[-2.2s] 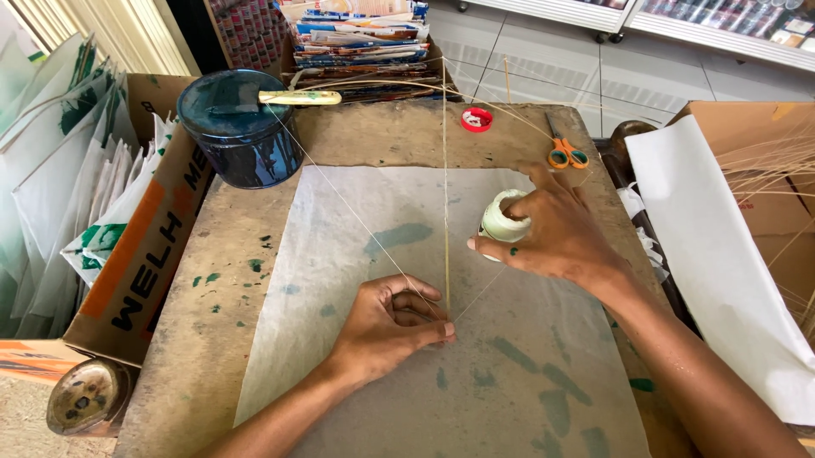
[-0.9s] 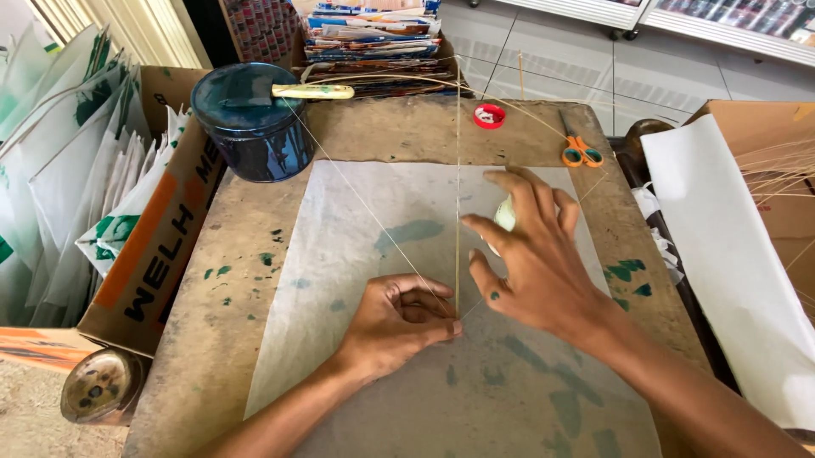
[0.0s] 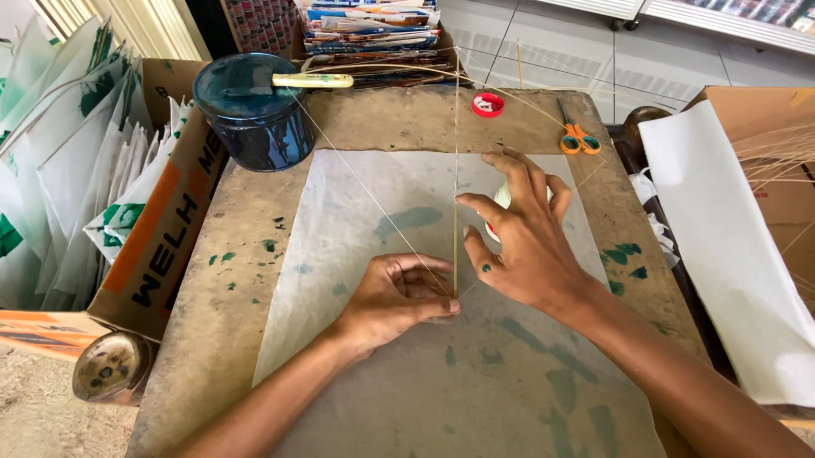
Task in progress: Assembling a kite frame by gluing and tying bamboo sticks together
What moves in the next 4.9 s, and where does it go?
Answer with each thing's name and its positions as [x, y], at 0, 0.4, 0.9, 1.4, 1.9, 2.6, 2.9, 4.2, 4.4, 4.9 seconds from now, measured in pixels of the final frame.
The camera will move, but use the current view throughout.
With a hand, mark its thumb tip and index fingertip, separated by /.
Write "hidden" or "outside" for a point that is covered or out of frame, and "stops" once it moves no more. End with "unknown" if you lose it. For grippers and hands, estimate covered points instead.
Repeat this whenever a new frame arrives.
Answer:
right hand: [473, 237]/[461, 204] [477, 225]/[461, 201] [486, 224]/[463, 202] [488, 229]/[464, 216] [491, 219]/[462, 196] [492, 247]/[457, 228] [496, 261]/[457, 244] [493, 232]/[445, 187] [493, 237]/[447, 198] [495, 267]/[447, 236]

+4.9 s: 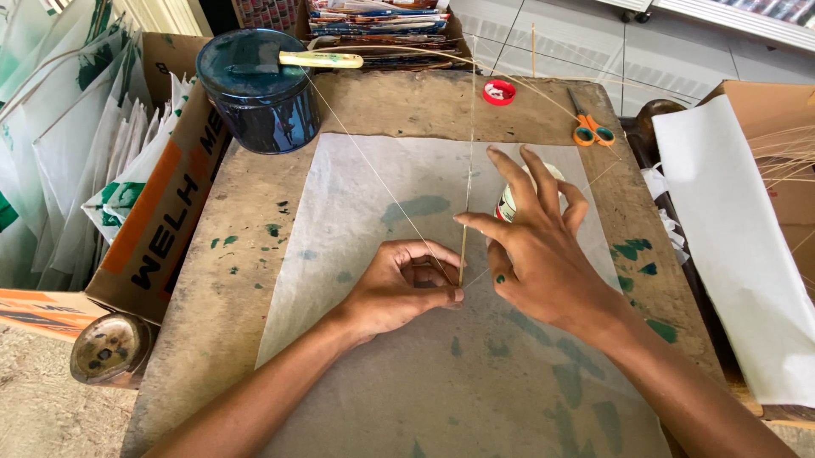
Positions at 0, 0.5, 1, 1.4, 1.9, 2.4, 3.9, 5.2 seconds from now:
right hand: [510, 255]/[463, 221] [518, 264]/[465, 241] [522, 258]/[466, 233] [517, 225]/[484, 187] [505, 234]/[471, 200] [513, 255]/[470, 231] [514, 267]/[459, 251] [506, 270]/[461, 239]

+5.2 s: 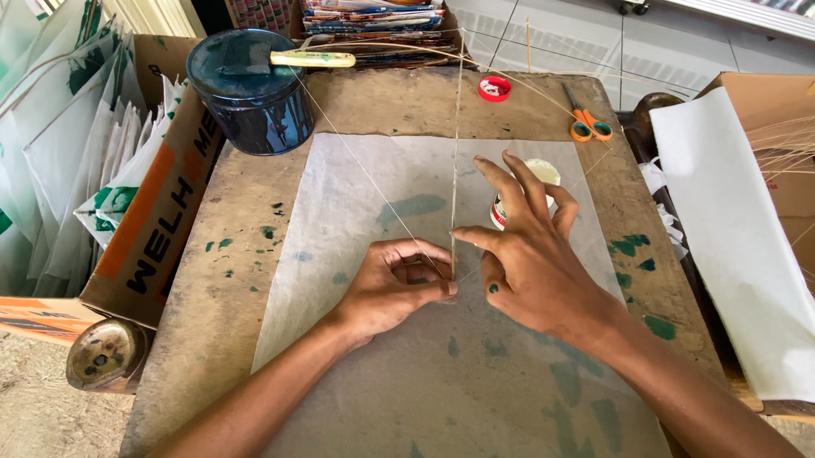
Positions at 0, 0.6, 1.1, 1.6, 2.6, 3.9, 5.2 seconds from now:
left hand: [453, 294]/[456, 266] [452, 293]/[444, 255] [448, 291]/[414, 235] [449, 289]/[412, 235] [449, 288]/[413, 236] [448, 288]/[418, 236] [459, 279]/[419, 228]
right hand: [503, 268]/[457, 237] [505, 271]/[460, 250] [510, 264]/[460, 243] [509, 273]/[458, 263] [514, 265]/[468, 257] [492, 272]/[453, 239] [503, 211]/[519, 194]

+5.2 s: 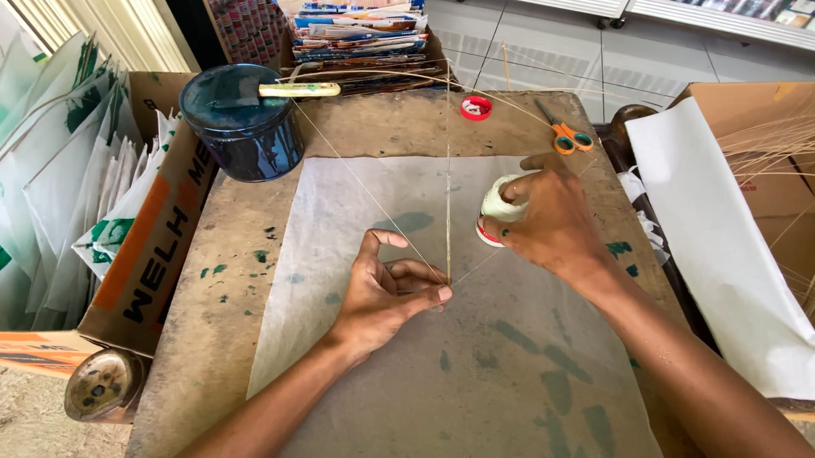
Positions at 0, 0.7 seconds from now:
small white glue jar: [503, 210] [478, 201]
right hand: [485, 224]/[499, 207] [468, 226]/[476, 199]

